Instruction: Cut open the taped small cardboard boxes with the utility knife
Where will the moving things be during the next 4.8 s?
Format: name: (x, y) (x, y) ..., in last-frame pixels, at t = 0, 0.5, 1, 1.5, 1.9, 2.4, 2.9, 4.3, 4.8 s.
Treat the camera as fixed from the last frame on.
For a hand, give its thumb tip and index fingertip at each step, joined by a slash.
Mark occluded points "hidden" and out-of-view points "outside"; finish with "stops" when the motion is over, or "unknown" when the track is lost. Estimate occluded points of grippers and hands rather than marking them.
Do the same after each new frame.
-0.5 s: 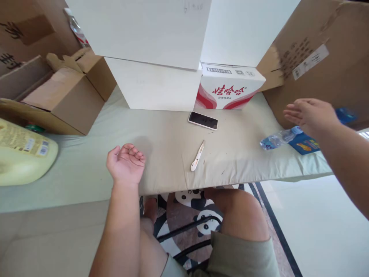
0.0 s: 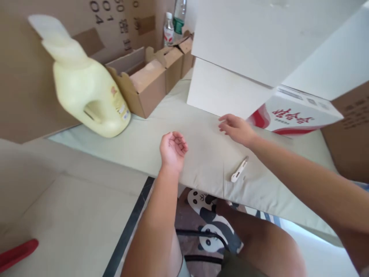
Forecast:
small brown cardboard box with torn flaps: (140, 85) (142, 85) (198, 141) (215, 172) (219, 167) (217, 172) (215, 170) (210, 147) (226, 142)
left hand: (172, 131)/(178, 137) (160, 130)/(166, 136) (127, 140)/(135, 143) (164, 128)/(177, 129) (189, 134)/(200, 140) (208, 146)/(205, 149) (202, 149)/(206, 146) (200, 146)/(201, 141) (217, 153)/(214, 158)
right hand: (219, 127)/(218, 123) (130, 91)/(124, 81) (233, 134)/(233, 142) (271, 187)/(262, 187) (273, 186)/(266, 160) (279, 183)/(255, 174) (286, 197)/(269, 169) (249, 167)/(247, 154) (262, 179)/(255, 159)

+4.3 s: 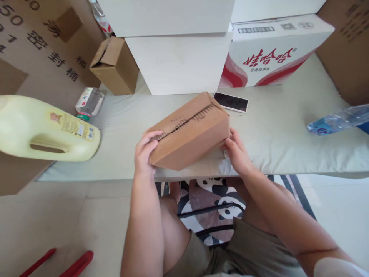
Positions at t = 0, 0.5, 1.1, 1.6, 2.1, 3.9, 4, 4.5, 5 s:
small brown cardboard box with torn flaps: (188, 132) (201, 122) (184, 144) (183, 151) (186, 151) (173, 152) (179, 148) (187, 132) (194, 139)
white utility knife: (225, 137) (225, 137) (225, 137) (227, 144) (213, 138) (205, 136) stops
left hand: (158, 141)/(160, 134) (178, 141)/(187, 144) (157, 133)/(149, 127) (158, 134)/(150, 129) (158, 132)/(151, 130) (139, 132)/(139, 130) (141, 130)/(144, 128) (166, 130)/(172, 136) (175, 139)/(173, 136)
right hand: (225, 140)/(221, 126) (228, 152)/(219, 132) (216, 156)/(206, 156) (226, 148)/(227, 139) (220, 148)/(213, 141) (212, 163)/(198, 154) (215, 160)/(201, 150) (217, 153)/(212, 136) (224, 144)/(214, 144)

